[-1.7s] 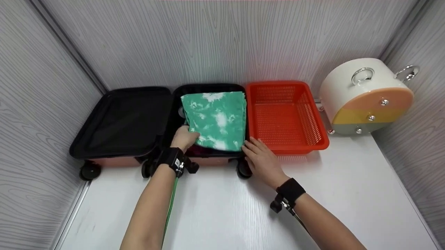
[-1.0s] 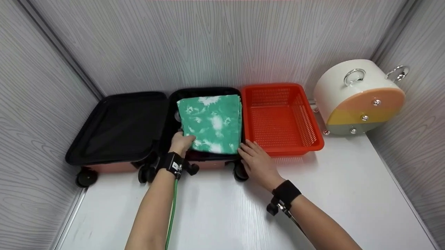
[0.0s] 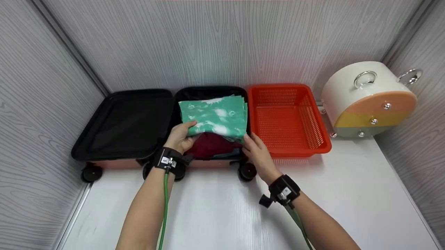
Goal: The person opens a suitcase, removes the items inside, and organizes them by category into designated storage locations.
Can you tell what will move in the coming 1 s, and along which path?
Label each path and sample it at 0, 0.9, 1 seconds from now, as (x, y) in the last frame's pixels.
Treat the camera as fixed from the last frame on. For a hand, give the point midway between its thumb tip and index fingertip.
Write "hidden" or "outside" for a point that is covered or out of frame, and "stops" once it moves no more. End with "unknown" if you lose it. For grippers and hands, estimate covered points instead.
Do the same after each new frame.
left hand: (193, 117) (196, 128) (199, 126)
right hand: (244, 129) (234, 127) (235, 126)

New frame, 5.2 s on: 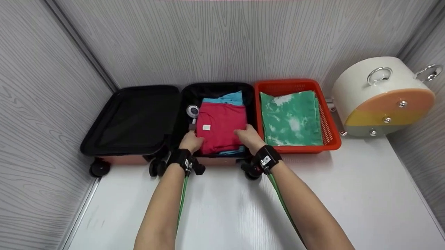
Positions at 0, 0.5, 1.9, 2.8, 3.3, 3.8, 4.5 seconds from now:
red folded shirt: (221, 127) (222, 127) (227, 122) (272, 106) (290, 112) (292, 121) (286, 122)
left hand: (196, 132) (196, 132) (210, 113) (257, 99) (275, 111) (275, 123) (241, 106)
right hand: (238, 124) (240, 126) (239, 115) (284, 100) (302, 107) (312, 115) (296, 105)

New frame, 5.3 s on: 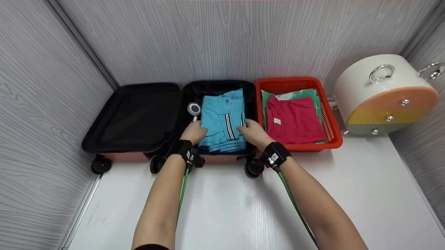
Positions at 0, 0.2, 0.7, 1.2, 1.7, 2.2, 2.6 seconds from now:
light blue folded shorts: (223, 121) (223, 121) (222, 122) (222, 123) (220, 122) (226, 106) (258, 97)
left hand: (201, 121) (200, 127) (199, 128) (200, 128) (197, 123) (203, 111) (233, 106)
right hand: (239, 119) (237, 121) (237, 125) (231, 130) (233, 125) (237, 116) (269, 110)

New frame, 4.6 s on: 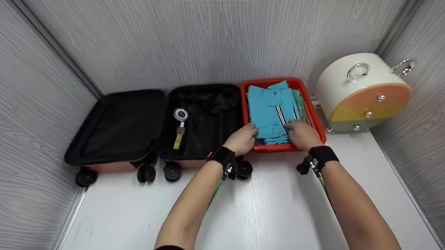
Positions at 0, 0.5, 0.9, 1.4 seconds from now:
left hand: (252, 129) (219, 132) (198, 143) (196, 154)

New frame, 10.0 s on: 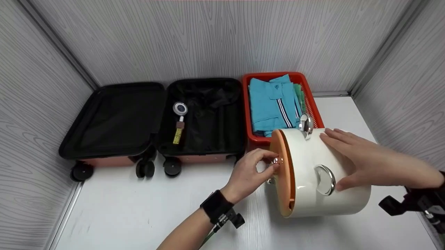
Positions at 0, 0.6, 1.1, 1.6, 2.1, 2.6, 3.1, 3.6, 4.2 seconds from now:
orange drawer with silver knob: (281, 167) (272, 166) (265, 167) stops
gold rectangular lipstick: (177, 136) (177, 136) (177, 136) (177, 136) (178, 135) (179, 134) hidden hidden (194, 122)
left hand: (275, 158) (252, 158) (239, 159) (235, 157) (192, 129) (176, 131) (179, 131) (176, 128) (184, 124)

